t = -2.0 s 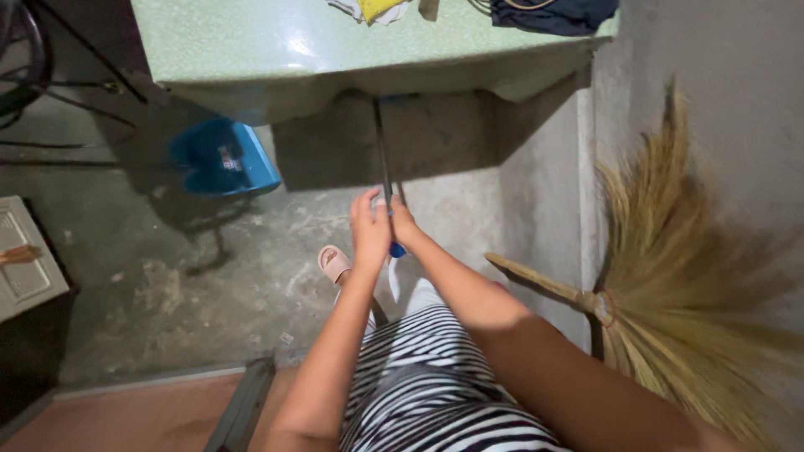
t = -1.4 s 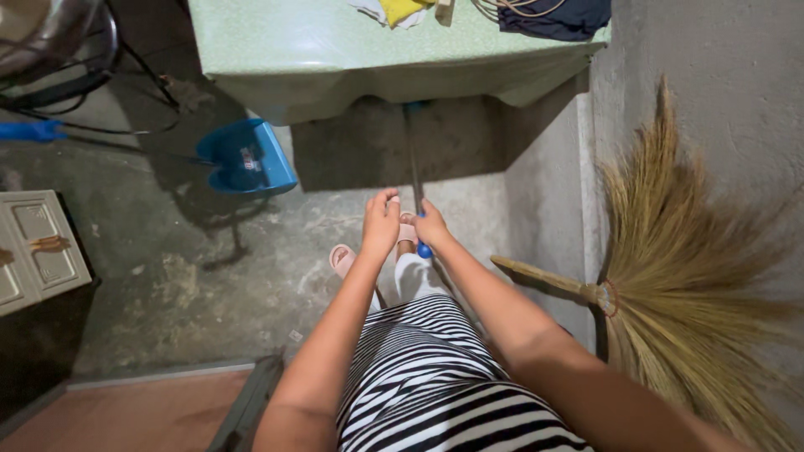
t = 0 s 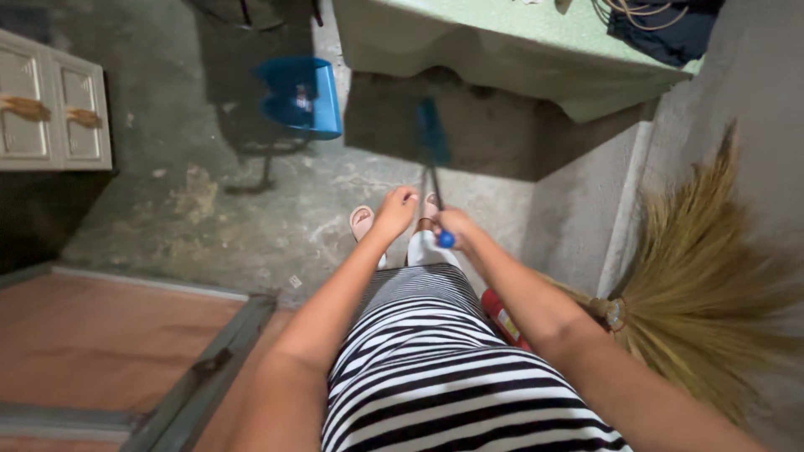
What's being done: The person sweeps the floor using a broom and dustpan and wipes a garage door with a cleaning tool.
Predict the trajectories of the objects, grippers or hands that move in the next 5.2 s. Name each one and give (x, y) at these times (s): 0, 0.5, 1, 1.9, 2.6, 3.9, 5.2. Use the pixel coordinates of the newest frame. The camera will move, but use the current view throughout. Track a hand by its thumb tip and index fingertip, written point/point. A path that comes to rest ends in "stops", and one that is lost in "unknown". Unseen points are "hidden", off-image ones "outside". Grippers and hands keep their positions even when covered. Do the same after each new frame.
blue broom with metal handle: (435, 178) (382, 161) (364, 173) (457, 265) (483, 268) (322, 286) (299, 309)
left hand: (414, 196)/(414, 192) (380, 182)/(381, 180) (354, 160)/(350, 162) (470, 279)/(469, 273) (459, 277)/(456, 271) (393, 294)/(391, 288) (343, 331)/(342, 324)
right hand: (429, 221)/(425, 218) (405, 176)/(411, 180) (410, 165)/(408, 172) (455, 230)/(458, 231) (483, 249)/(489, 242) (328, 261)/(335, 258) (319, 290)/(326, 284)

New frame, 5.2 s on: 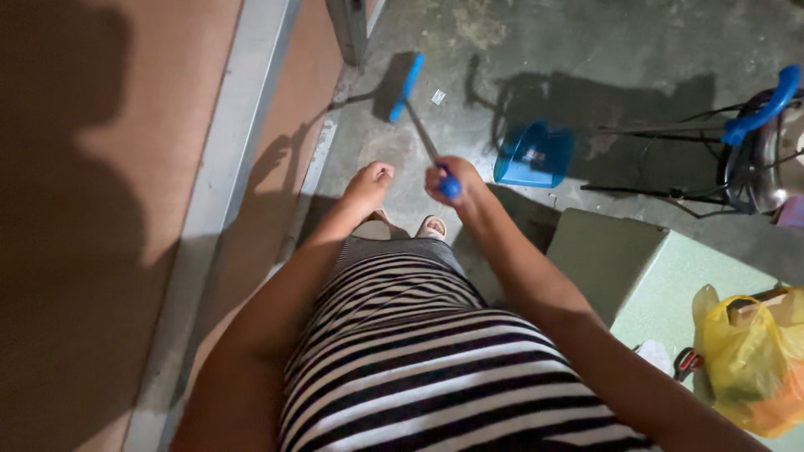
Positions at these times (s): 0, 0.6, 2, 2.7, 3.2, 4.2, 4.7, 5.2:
blue broom with metal handle: (422, 132) (385, 163) (426, 156) (534, 210) (606, 234) (659, 196) (638, 212) (596, 211)
blue long-handled dustpan: (535, 156) (535, 156) (535, 156) (535, 156) (535, 156) (662, 139) (679, 123) (633, 134)
left hand: (391, 172)/(391, 171) (396, 174)/(397, 172) (419, 188)/(421, 184) (511, 196)/(509, 195) (625, 202)/(634, 196) (689, 121)/(682, 122) (661, 103)/(667, 95) (599, 112)/(603, 103)
right hand: (436, 158)/(443, 168) (424, 185)/(432, 195) (444, 188)/(452, 201) (515, 229)/(516, 238) (597, 243)/(598, 250) (633, 197)/(633, 205) (619, 205)/(617, 205) (574, 213)/(567, 213)

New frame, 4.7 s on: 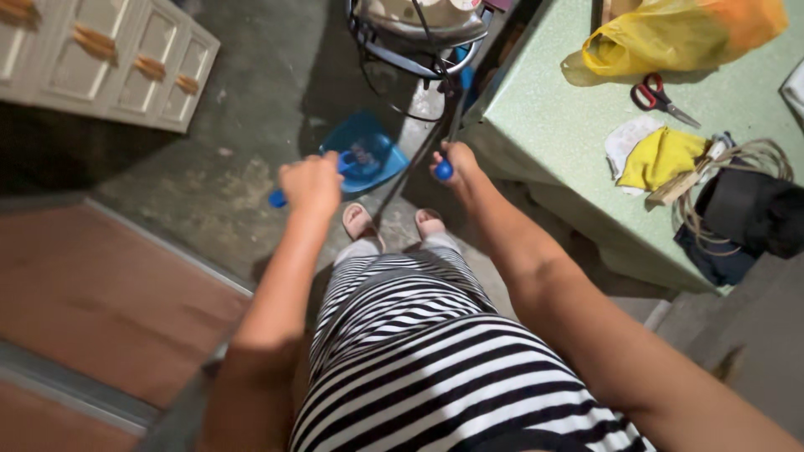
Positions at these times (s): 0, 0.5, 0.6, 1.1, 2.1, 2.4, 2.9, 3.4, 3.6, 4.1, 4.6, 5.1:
blue broom with metal handle: (455, 123) (444, 166) (435, 186) (405, 234) (358, 358) (328, 332) (347, 308) (352, 271) (322, 245) (345, 194) (372, 219) (392, 253)
blue long-handled dustpan: (362, 153) (339, 198) (340, 211) (358, 280) (383, 322) (379, 316) (374, 303) (368, 304) (362, 289) (360, 287) (359, 294) (359, 294)
left hand: (339, 176)/(331, 167) (338, 273)/(330, 262) (343, 297)/(335, 288) (362, 390)/(354, 381) outside/(395, 448) (415, 451)/(394, 446) (402, 437)/(383, 430) (382, 420)/(367, 414) (372, 411)/(360, 402) stops
right hand: (442, 143)/(443, 144) (440, 189)/(439, 197) (435, 206)/(436, 218) (430, 249)/(434, 257) (379, 356)/(390, 358) (352, 319)/(363, 318) (388, 293)/(401, 296) (387, 262)/(398, 261) (375, 244)/(376, 242) (397, 210)/(394, 206) (427, 228)/(418, 219) (440, 252)/(431, 247)

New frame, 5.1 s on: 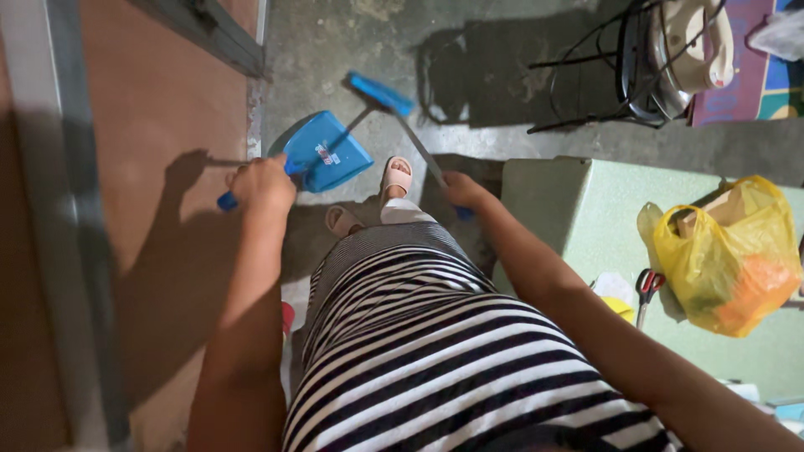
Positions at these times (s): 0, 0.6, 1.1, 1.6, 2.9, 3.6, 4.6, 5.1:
blue broom with metal handle: (418, 146) (446, 146) (379, 190) (424, 146) (362, 206) (379, 141) (396, 223) (392, 204)
blue long-handled dustpan: (324, 153) (315, 158) (313, 166) (308, 165) (294, 209) (324, 229) (321, 297) (327, 295)
left hand: (278, 179)/(283, 167) (282, 156)/(284, 148) (286, 149)/(288, 143) (276, 171)/(276, 164) (256, 208)/(258, 200) (290, 296)/(286, 286) (291, 315)/(292, 311) (288, 299)/(295, 297)
right hand: (443, 190)/(440, 181) (452, 183)/(453, 171) (421, 224)/(416, 217) (432, 184)/(433, 176) (391, 229)/(394, 226) (417, 187)/(413, 182) (449, 229)/(439, 220) (431, 226)/(431, 217)

